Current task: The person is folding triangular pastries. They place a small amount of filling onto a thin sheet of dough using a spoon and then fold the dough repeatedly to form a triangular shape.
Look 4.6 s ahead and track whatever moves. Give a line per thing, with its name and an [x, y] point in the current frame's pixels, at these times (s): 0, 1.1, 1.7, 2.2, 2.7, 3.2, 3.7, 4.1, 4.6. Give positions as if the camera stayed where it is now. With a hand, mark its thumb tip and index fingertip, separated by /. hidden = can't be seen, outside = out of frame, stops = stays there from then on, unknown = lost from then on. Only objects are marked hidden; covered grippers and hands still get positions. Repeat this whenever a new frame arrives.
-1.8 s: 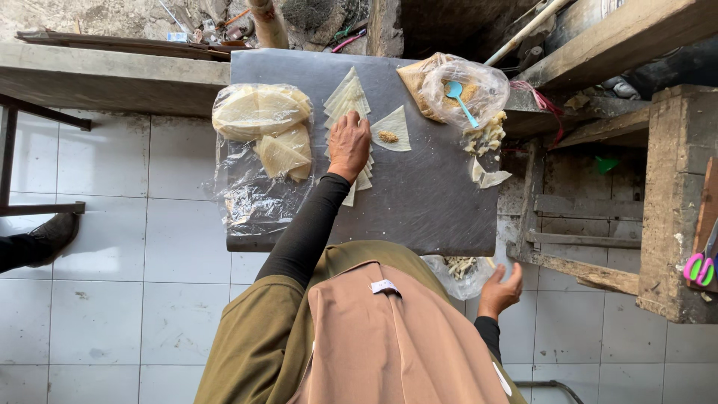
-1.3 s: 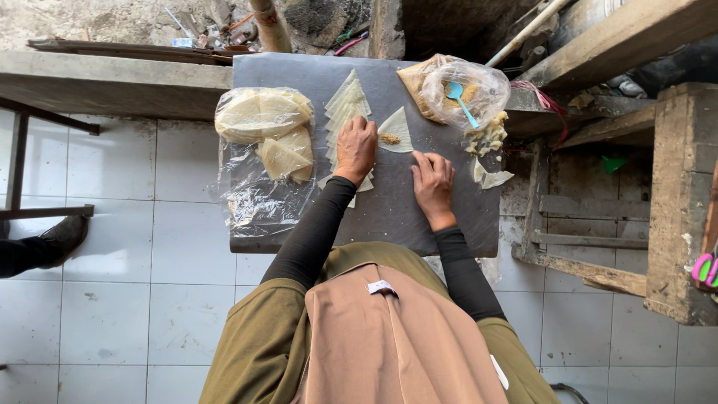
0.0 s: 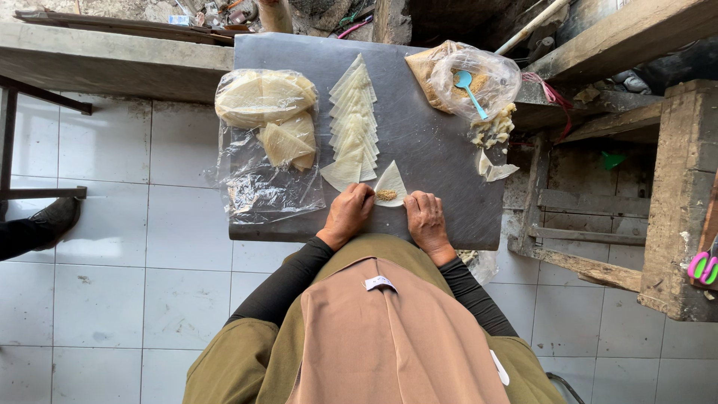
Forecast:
left hand: [372, 198]/[370, 195] [382, 200]/[384, 194] [382, 203]/[384, 198] [379, 200]/[385, 194] [384, 185]/[383, 180] [380, 190]/[380, 188] [380, 189]/[380, 186] [383, 186]/[380, 182] [381, 184]/[382, 180]
right hand: [406, 204]/[406, 200] [392, 201]/[394, 192] [394, 202]/[390, 194] [394, 197]/[393, 190] [393, 192]/[391, 188] [389, 194]/[391, 187] [390, 189]/[392, 184] [392, 188]/[392, 183] [396, 184]/[395, 177]

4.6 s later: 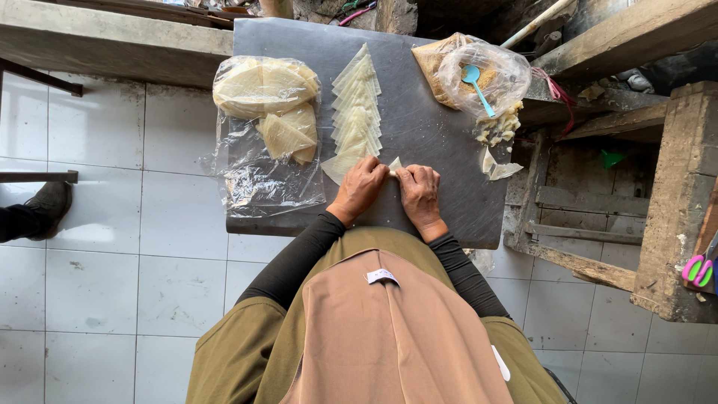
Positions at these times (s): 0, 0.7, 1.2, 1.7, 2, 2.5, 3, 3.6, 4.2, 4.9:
light blue plastic spoon: [478, 89] [478, 89] [478, 89] [478, 89] [478, 89] [478, 89] [481, 89] [490, 92] [422, 182] [397, 202]
triangular pastry wrapper with filling: [394, 169] [395, 180] [397, 168] [432, 212] [469, 274] hidden hidden hidden hidden hidden
triangular pastry wrapper: [341, 166] [341, 166] [346, 158] [348, 159] [364, 165] [396, 180] [394, 184] [390, 184] [383, 190] [383, 191]
left hand: [383, 177]/[385, 173] [385, 182]/[387, 177] [342, 168]/[338, 155] [340, 170]/[333, 163] [354, 169]/[349, 166] [387, 182]/[386, 172] [382, 193]/[380, 183] [376, 189]/[377, 182] [370, 193]/[366, 184] [366, 194]/[363, 184]
right hand: [399, 177]/[398, 170] [396, 200]/[400, 175] [397, 176]/[405, 153] [439, 219]/[441, 212] [470, 275]/[473, 272] [539, 230]/[553, 225] [486, 100]/[496, 96] [503, 112]/[500, 109] [446, 196]/[443, 193] [419, 215]/[419, 208]

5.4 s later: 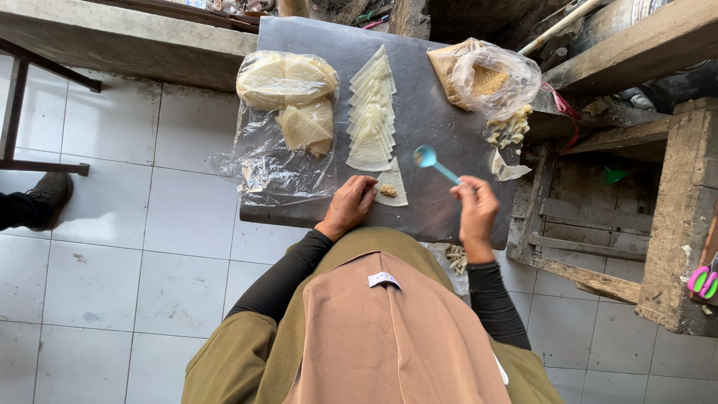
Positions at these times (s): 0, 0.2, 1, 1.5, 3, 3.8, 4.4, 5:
light blue plastic spoon: [439, 166] [494, 119] [488, 90] stops
right hand: [464, 183]/[460, 181] [514, 138]/[512, 134] [410, 207]/[408, 198] [395, 201]/[396, 196] [397, 196]/[393, 191] [392, 199]/[389, 194] [388, 195]/[389, 191] [390, 189]/[391, 184]

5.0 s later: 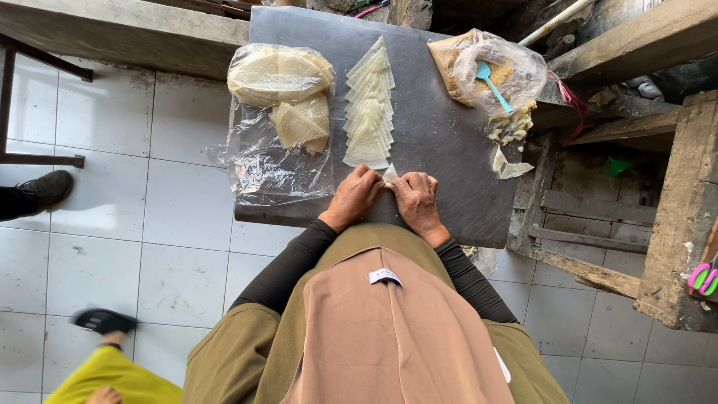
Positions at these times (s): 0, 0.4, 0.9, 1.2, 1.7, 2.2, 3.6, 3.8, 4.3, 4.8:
light blue plastic spoon: [494, 86] [494, 86] [494, 86] [494, 86] [494, 86] [494, 86] [492, 86] [490, 83] [494, 89] [488, 127]
triangular pastry wrapper: [389, 178] [388, 177] [388, 180] [389, 186] [393, 177] [503, 235] hidden hidden hidden hidden
triangular pastry wrapper: [366, 150] [366, 150] [366, 150] [366, 150] [366, 150] [366, 150] [393, 177] stops
left hand: [382, 185]/[378, 182] [382, 182]/[378, 178] [382, 185]/[377, 182] [381, 184]/[378, 178] [382, 180]/[383, 175] [355, 164]/[345, 157] [376, 178]/[370, 173] [376, 180]/[369, 175] stops
right hand: [391, 188]/[392, 182] [393, 184]/[393, 179] [394, 189]/[394, 185] [395, 199]/[394, 179] [392, 182]/[396, 169] [500, 241]/[503, 240] [489, 103]/[503, 94] [496, 96]/[503, 91] [502, 101]/[503, 99] [499, 145]/[497, 142]

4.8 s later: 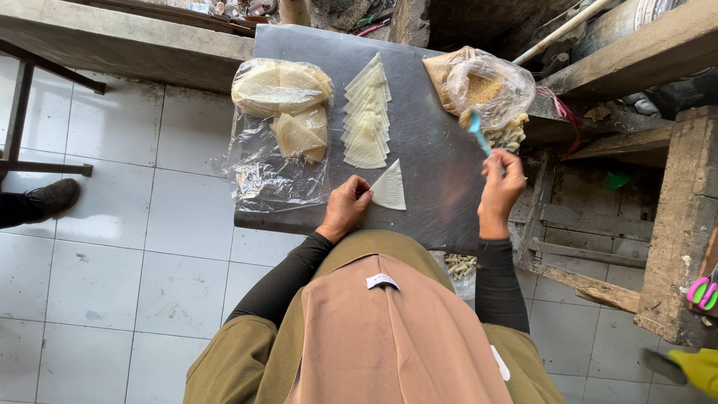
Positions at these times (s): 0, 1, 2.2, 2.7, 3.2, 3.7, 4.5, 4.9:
light blue plastic spoon: [481, 138] [408, 197] [479, 102] stops
left hand: [371, 192]/[365, 189] [370, 193]/[366, 190] [373, 194]/[370, 189] [377, 198]/[377, 191] [381, 198]/[381, 193] [383, 201]/[383, 195] [382, 191]/[381, 185] [382, 189]/[380, 186]
right hand: [493, 156]/[491, 153] [424, 210]/[426, 204] [417, 209]/[418, 200] [401, 203]/[399, 199] [394, 203]/[394, 195] [394, 206]/[390, 196] [391, 192]/[391, 186] [389, 194]/[390, 192]

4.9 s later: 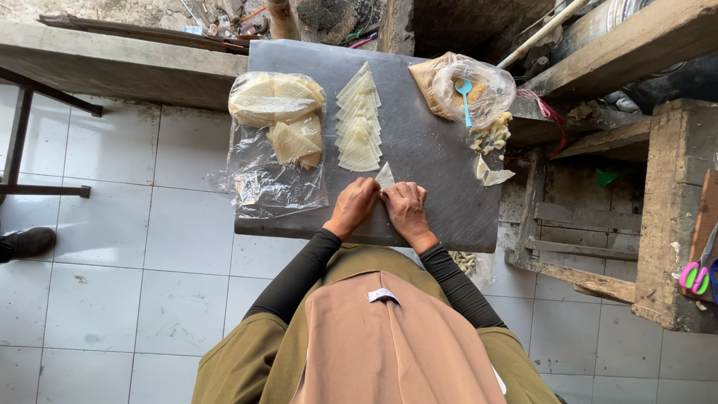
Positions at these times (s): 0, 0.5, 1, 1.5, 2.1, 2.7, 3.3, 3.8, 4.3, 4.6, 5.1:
triangular pastry wrapper: [385, 181] [382, 182] [383, 181] [381, 184] [382, 184] [380, 184] [382, 199] [379, 182] [395, 202] [487, 269] hidden
left hand: [377, 192]/[375, 189] [376, 192]/[372, 189] [375, 189]/[371, 187] [376, 190]/[370, 188] [375, 192]/[372, 188] [373, 192]/[372, 188] [374, 201]/[372, 198] [364, 190]/[365, 179] [349, 171]/[339, 164] [350, 170]/[342, 169] [358, 154]/[349, 154]
right hand: [384, 196]/[385, 194] [382, 197]/[384, 193] [382, 195]/[385, 191] [386, 197]/[385, 193] [388, 192]/[385, 189] [387, 194]/[384, 186] [386, 216]/[385, 200] [375, 191]/[387, 161] [402, 210]/[405, 204] [485, 268]/[487, 267] [525, 265]/[534, 261]

